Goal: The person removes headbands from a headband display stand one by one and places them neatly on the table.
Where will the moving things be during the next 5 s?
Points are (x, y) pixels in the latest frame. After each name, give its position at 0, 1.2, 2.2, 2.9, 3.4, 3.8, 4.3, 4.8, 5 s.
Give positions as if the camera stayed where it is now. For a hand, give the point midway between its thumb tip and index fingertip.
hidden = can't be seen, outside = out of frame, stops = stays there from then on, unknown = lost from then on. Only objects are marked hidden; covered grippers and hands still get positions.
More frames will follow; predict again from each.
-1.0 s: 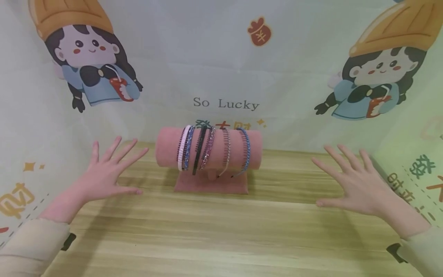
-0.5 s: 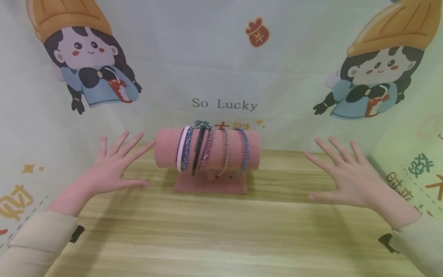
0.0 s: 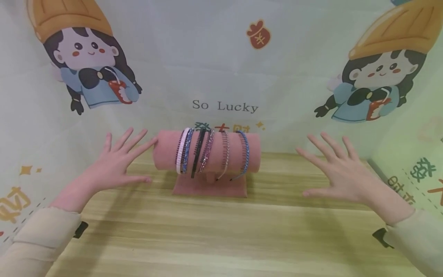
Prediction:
left hand: (154, 157) (165, 148) (170, 148) stops
right hand: (289, 168) (256, 142) (233, 136) (233, 140) (233, 141) (233, 141) (235, 145) (239, 146) (241, 146)

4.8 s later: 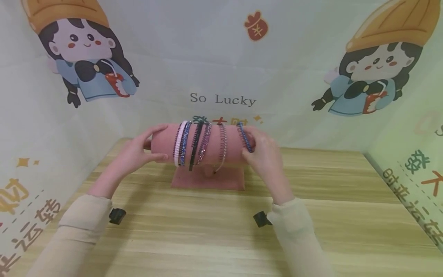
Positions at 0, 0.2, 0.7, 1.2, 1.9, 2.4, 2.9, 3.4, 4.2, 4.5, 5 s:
blue rhinestone toothed headband: (247, 142) (250, 142) (252, 142) (257, 141) (268, 136) (279, 133) (288, 129) (295, 128) (307, 124) (315, 119) (317, 121)
right hand: (237, 139) (239, 139) (241, 140) (247, 141) (257, 137) (266, 133) (274, 131) (280, 129) (292, 126) (300, 123) (305, 123)

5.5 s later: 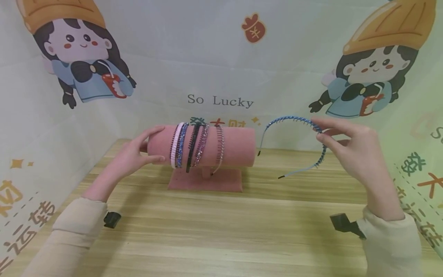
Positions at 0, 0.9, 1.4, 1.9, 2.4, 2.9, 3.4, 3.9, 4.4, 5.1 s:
blue rhinestone toothed headband: (314, 125) (296, 148) (293, 157) (287, 159) (282, 160) (279, 160) (274, 162) (270, 162) stops
right hand: (302, 129) (288, 151) (285, 160) (279, 161) (276, 160) (273, 160) (267, 161) (264, 162) stops

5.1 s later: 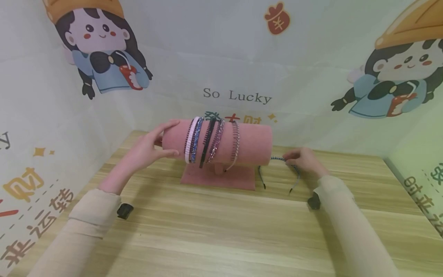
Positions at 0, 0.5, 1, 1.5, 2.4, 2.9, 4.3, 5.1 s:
blue rhinestone toothed headband: (282, 158) (283, 160) (283, 161) (283, 160) (261, 179) stops
right hand: (275, 159) (276, 162) (279, 162) (278, 162) (281, 132) (277, 116) (229, 111) (226, 129)

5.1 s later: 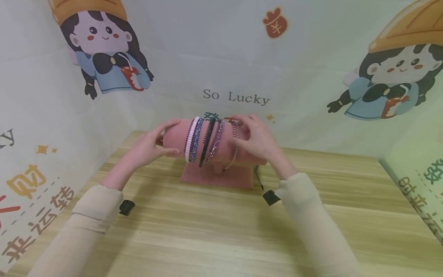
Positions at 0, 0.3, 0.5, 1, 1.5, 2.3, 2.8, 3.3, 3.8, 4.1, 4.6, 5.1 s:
pale pink toothed headband: (235, 135) (236, 134) (236, 133) (240, 134) (242, 133) (243, 133) (244, 133) (249, 134) (251, 133) (253, 133) (263, 132) (269, 131)
right hand: (225, 129) (224, 131) (224, 131) (228, 130) (231, 129) (232, 131) (236, 133) (239, 134) (241, 134) (244, 134) (253, 132) (259, 131)

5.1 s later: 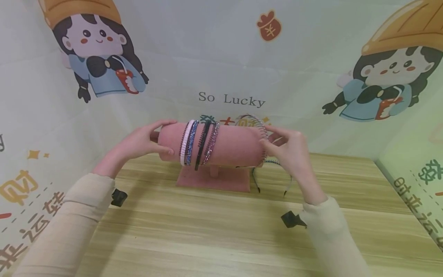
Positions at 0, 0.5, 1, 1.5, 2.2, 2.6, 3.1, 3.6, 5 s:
pale pink toothed headband: (264, 133) (273, 130) (280, 128) (286, 126) (291, 123) (293, 123) (295, 121) (300, 119) (310, 120)
right hand: (254, 134) (261, 131) (266, 130) (272, 127) (277, 126) (279, 125) (281, 124) (287, 122) (301, 124)

